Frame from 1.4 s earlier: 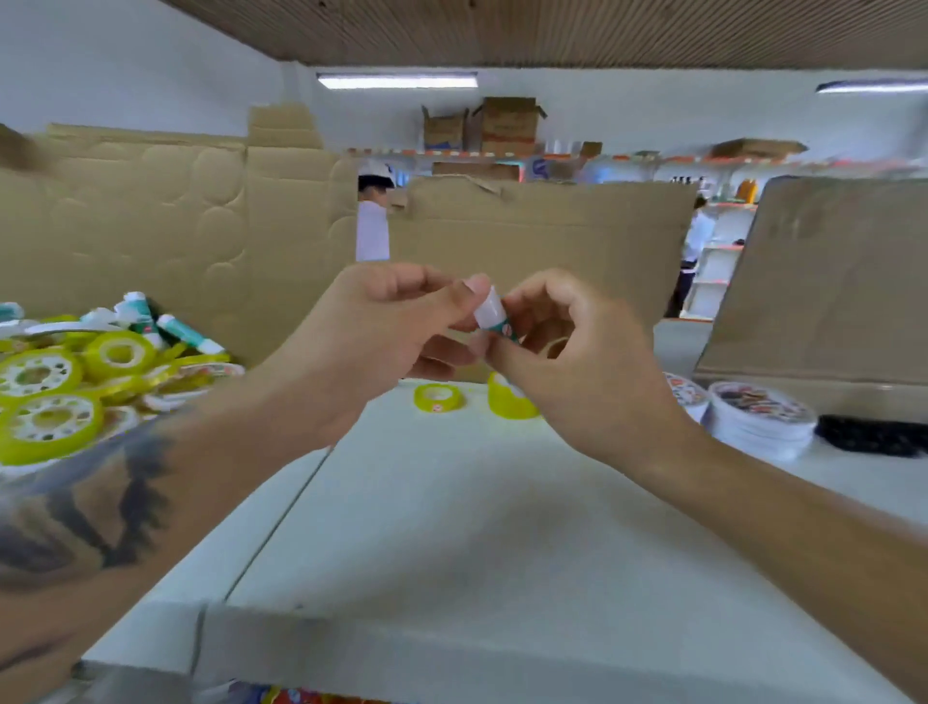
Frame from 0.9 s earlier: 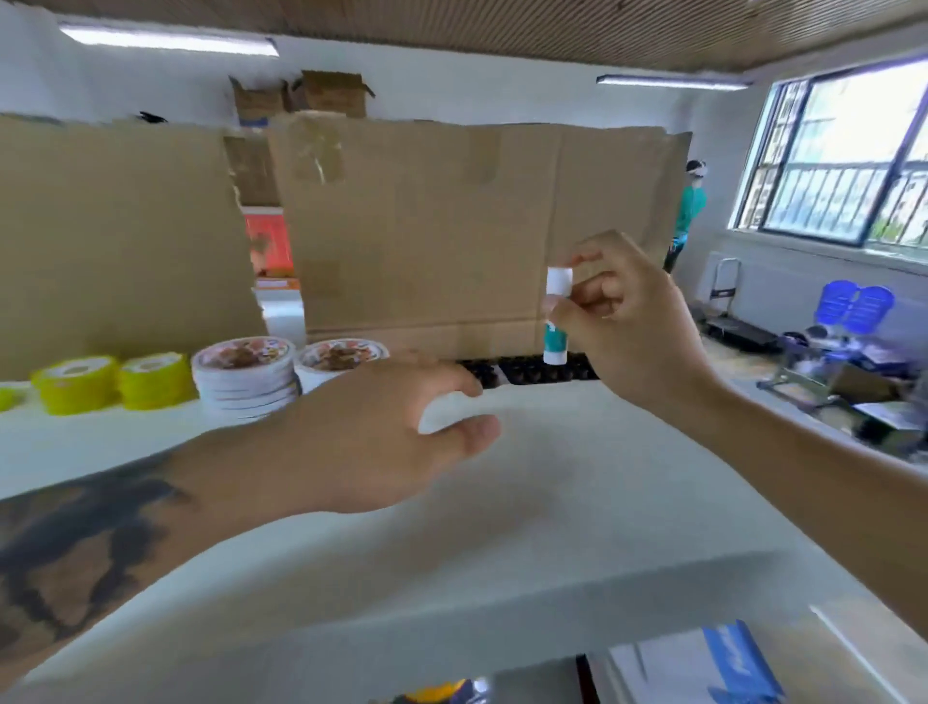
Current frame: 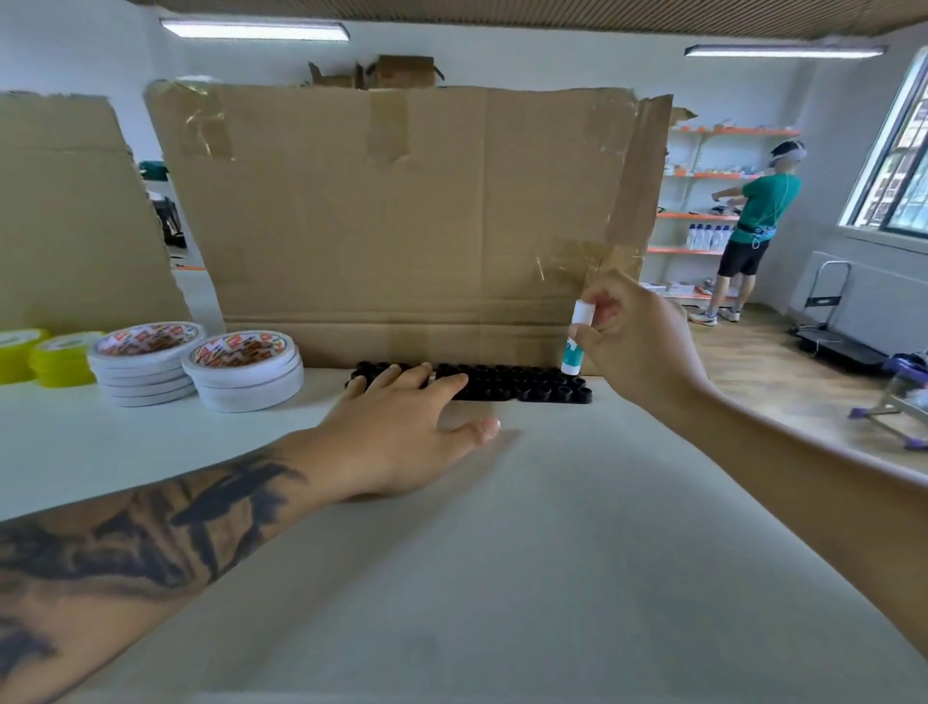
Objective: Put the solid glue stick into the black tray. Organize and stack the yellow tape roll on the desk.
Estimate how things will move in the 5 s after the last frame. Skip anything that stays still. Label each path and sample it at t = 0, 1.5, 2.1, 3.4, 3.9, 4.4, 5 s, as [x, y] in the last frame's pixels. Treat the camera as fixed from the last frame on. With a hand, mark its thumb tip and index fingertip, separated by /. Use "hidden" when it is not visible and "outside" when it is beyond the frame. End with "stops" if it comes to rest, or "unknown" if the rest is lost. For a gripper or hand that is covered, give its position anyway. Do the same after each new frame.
left hand: [495, 420]/[468, 370] [502, 417]/[475, 368] [158, 437]/[202, 360] outside outside outside outside
right hand: [579, 327]/[584, 311] [582, 343]/[593, 311] [183, 415]/[197, 348] outside outside outside outside

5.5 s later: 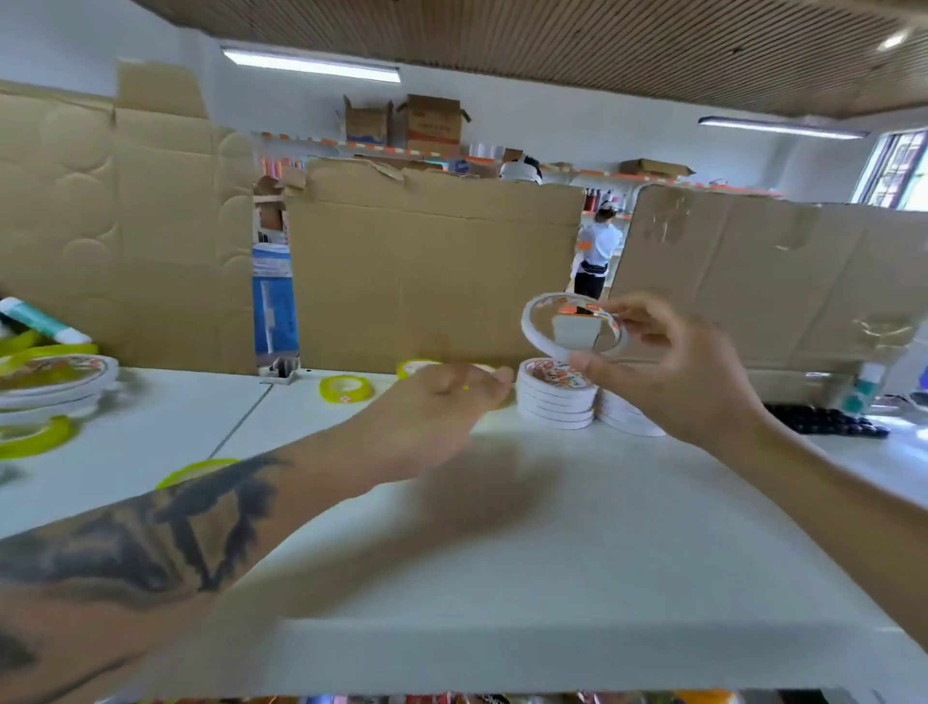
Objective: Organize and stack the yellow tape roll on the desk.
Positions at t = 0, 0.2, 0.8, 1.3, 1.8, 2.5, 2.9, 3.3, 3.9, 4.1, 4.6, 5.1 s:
white tape roll: [573, 327] [637, 353] [639, 380] [625, 386] stops
yellow tape roll with white hub: [200, 470] [200, 470] [200, 470] [200, 470] [174, 483] [313, 413] [381, 387] [474, 354] [468, 370] [466, 372] [453, 388] [453, 388]
yellow tape roll with white hub: [155, 515] [155, 515] [155, 515] [155, 515] [155, 515] [155, 515] [155, 515] [155, 515] [155, 515] [155, 515] [155, 515] [186, 513]
left hand: [510, 365]/[510, 395] [565, 506]/[555, 446] [562, 517]/[555, 454] [495, 486]/[477, 434] [214, 510]/[200, 434] [310, 433]/[317, 352] [415, 414]/[390, 334] [461, 511]/[457, 444] [450, 519]/[457, 452] [452, 519]/[458, 452] [281, 482]/[287, 382] [237, 536]/[251, 400]
right hand: [571, 364]/[592, 315] [630, 376]/[655, 348] [640, 393]/[658, 376] [558, 376]/[554, 323] [287, 469]/[274, 413] [315, 447]/[320, 411] [405, 428]/[416, 398] [478, 375]/[494, 361] [471, 384]/[491, 376] [474, 387]/[489, 377] [428, 406]/[427, 383] [307, 505]/[308, 468]

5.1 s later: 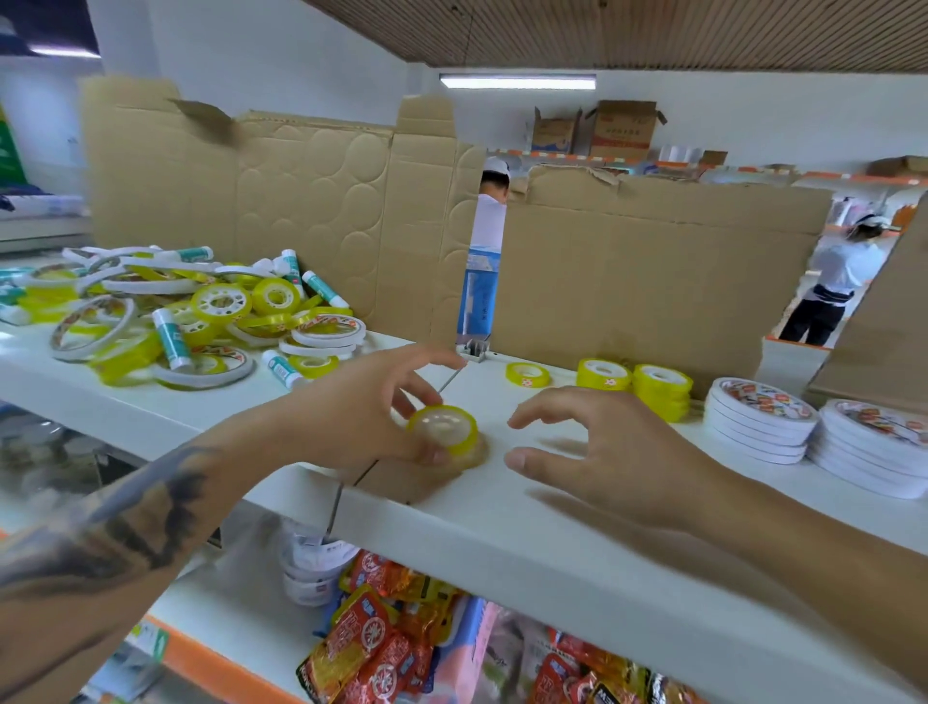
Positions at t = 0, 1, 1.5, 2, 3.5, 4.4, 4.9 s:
yellow tape roll with white hub: [442, 431] [600, 356] [603, 364] [624, 368] stops
white and teal glue stick: [284, 370] [284, 370] [284, 370] [284, 370] [704, 334] outside outside
left hand: [453, 466]/[471, 364] [531, 477]/[531, 414] [528, 479]/[529, 415] [490, 428]/[477, 399] [647, 317]/[654, 323] outside outside
right hand: [510, 455]/[510, 427] [598, 367]/[613, 369] [606, 371]/[623, 373] [570, 360]/[574, 350] [720, 335]/[751, 323] outside outside

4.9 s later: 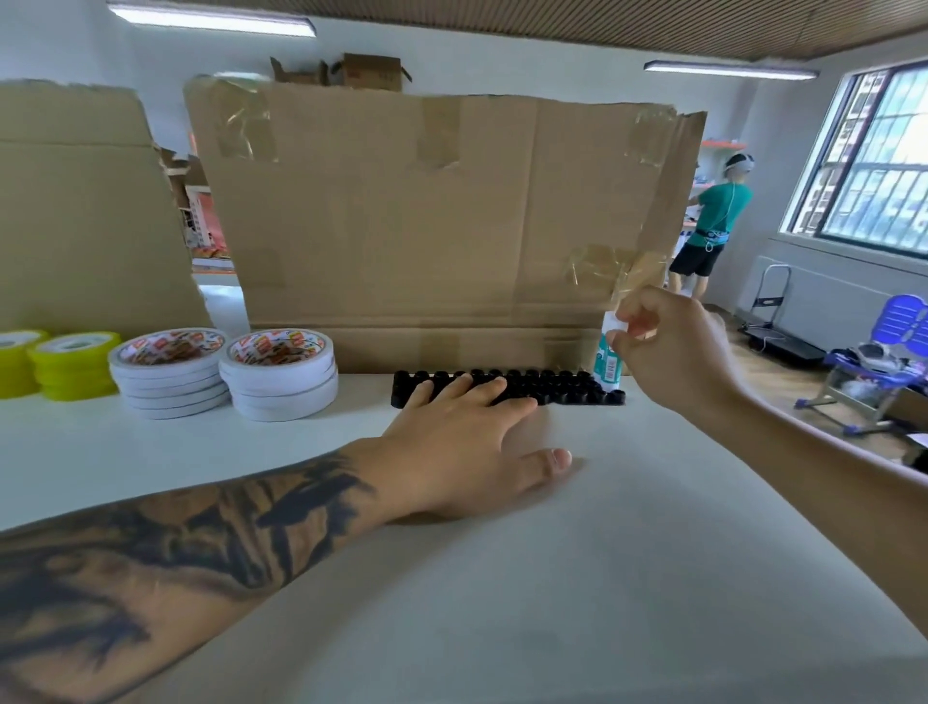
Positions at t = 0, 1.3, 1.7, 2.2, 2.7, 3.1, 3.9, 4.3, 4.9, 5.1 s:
white and teal glue stick: [613, 353] hidden hidden hidden hidden hidden [214, 350] stops
white tape roll: outside outside outside outside outside outside [153, 336] [151, 341] [116, 340] [116, 340]
left hand: [567, 453]/[537, 393] outside outside outside outside outside outside outside outside outside
right hand: [614, 334]/[616, 326] outside outside outside outside outside [126, 360]/[190, 344] [116, 365]/[184, 340] outside outside

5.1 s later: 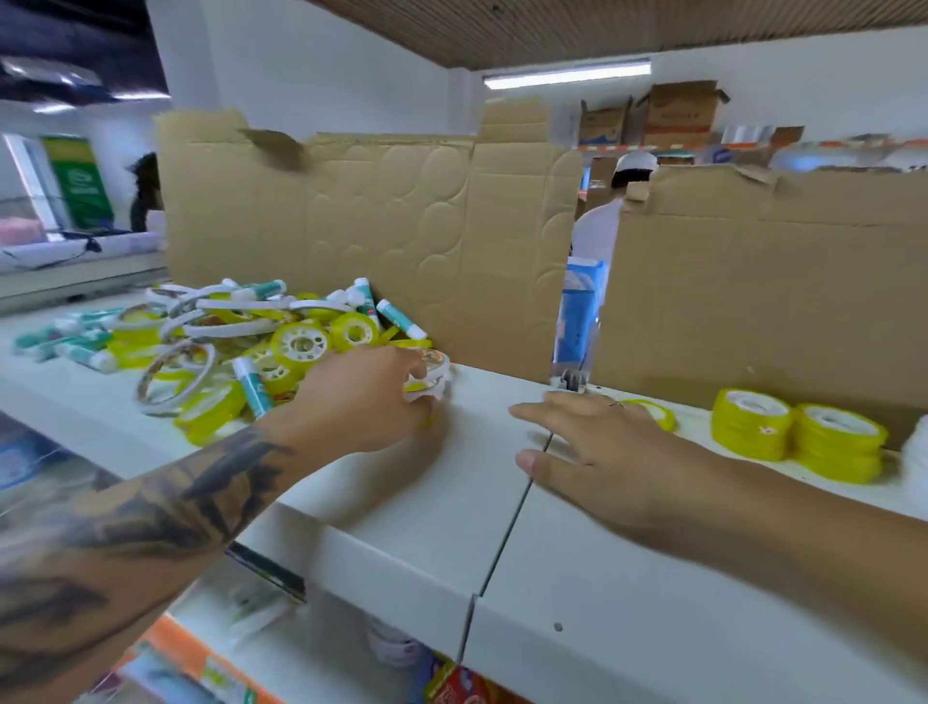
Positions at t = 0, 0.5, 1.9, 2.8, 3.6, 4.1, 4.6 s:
white tape roll: [426, 377] [421, 375] outside outside stops
small yellow tape roll: [414, 411] [414, 411] [414, 411] hidden [415, 418] [445, 427] [571, 412]
left hand: [438, 396]/[427, 379] [405, 389]/[410, 394] outside outside [438, 446]/[417, 421] [463, 456]/[450, 440] [571, 440]/[574, 379]
right hand: [521, 449]/[511, 402] [475, 449]/[464, 405] outside outside [524, 430]/[515, 383] [488, 458]/[482, 426] [592, 434]/[592, 419]

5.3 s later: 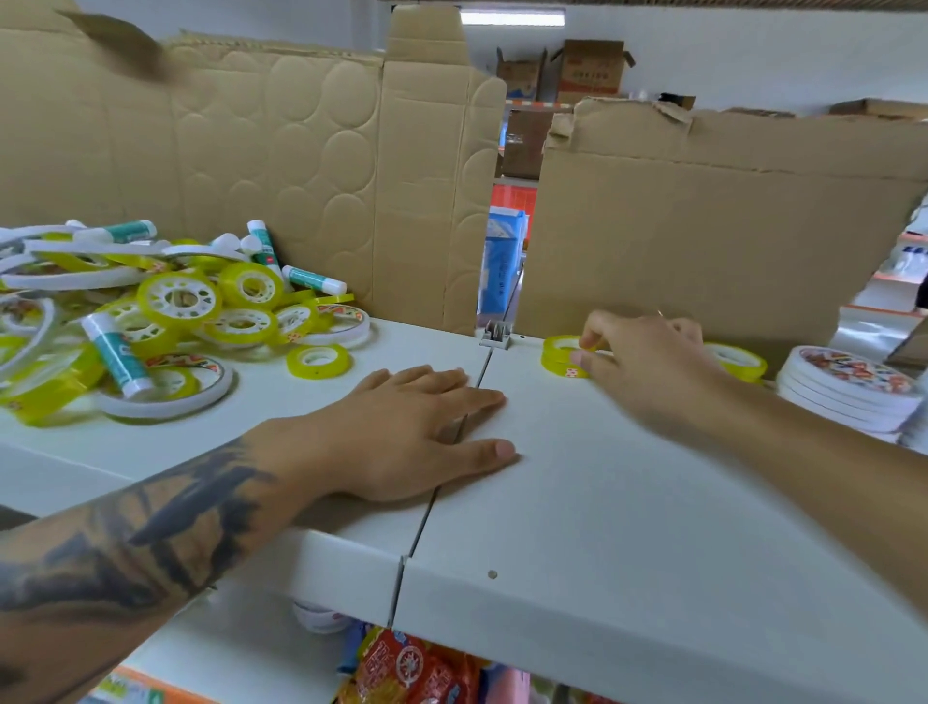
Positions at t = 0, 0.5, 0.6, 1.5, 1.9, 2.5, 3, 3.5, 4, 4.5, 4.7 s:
small yellow tape roll: [570, 348] [568, 350] [568, 350] [568, 350] [570, 350] [573, 349] [557, 351] [546, 347] [537, 344] hidden hidden
small yellow tape roll: [319, 360] [351, 374] [357, 376] [424, 405] [520, 385] [602, 398] [612, 377] [597, 361] [590, 359] stops
small yellow tape roll: [567, 366] [567, 366] [567, 366] [567, 366] [570, 366] [574, 366] [557, 367] [545, 362] [536, 360] hidden hidden
left hand: [510, 446]/[509, 390] [459, 384]/[438, 343] [394, 365]/[381, 323] [442, 414]/[420, 405] [515, 406]/[513, 367] [579, 377]/[581, 355] [566, 373]/[568, 350] [564, 386]/[562, 344] [562, 377]/[548, 328] [419, 337]/[410, 310] [329, 362]/[328, 321]
right hand: [577, 343]/[591, 346] [574, 318]/[572, 309] [547, 328]/[543, 315] [460, 416]/[458, 398] [535, 397]/[532, 386] [614, 410]/[609, 400] [605, 404]/[620, 390] [592, 385]/[606, 367] [586, 378]/[583, 348] [514, 359]/[500, 321] [397, 371]/[389, 330]

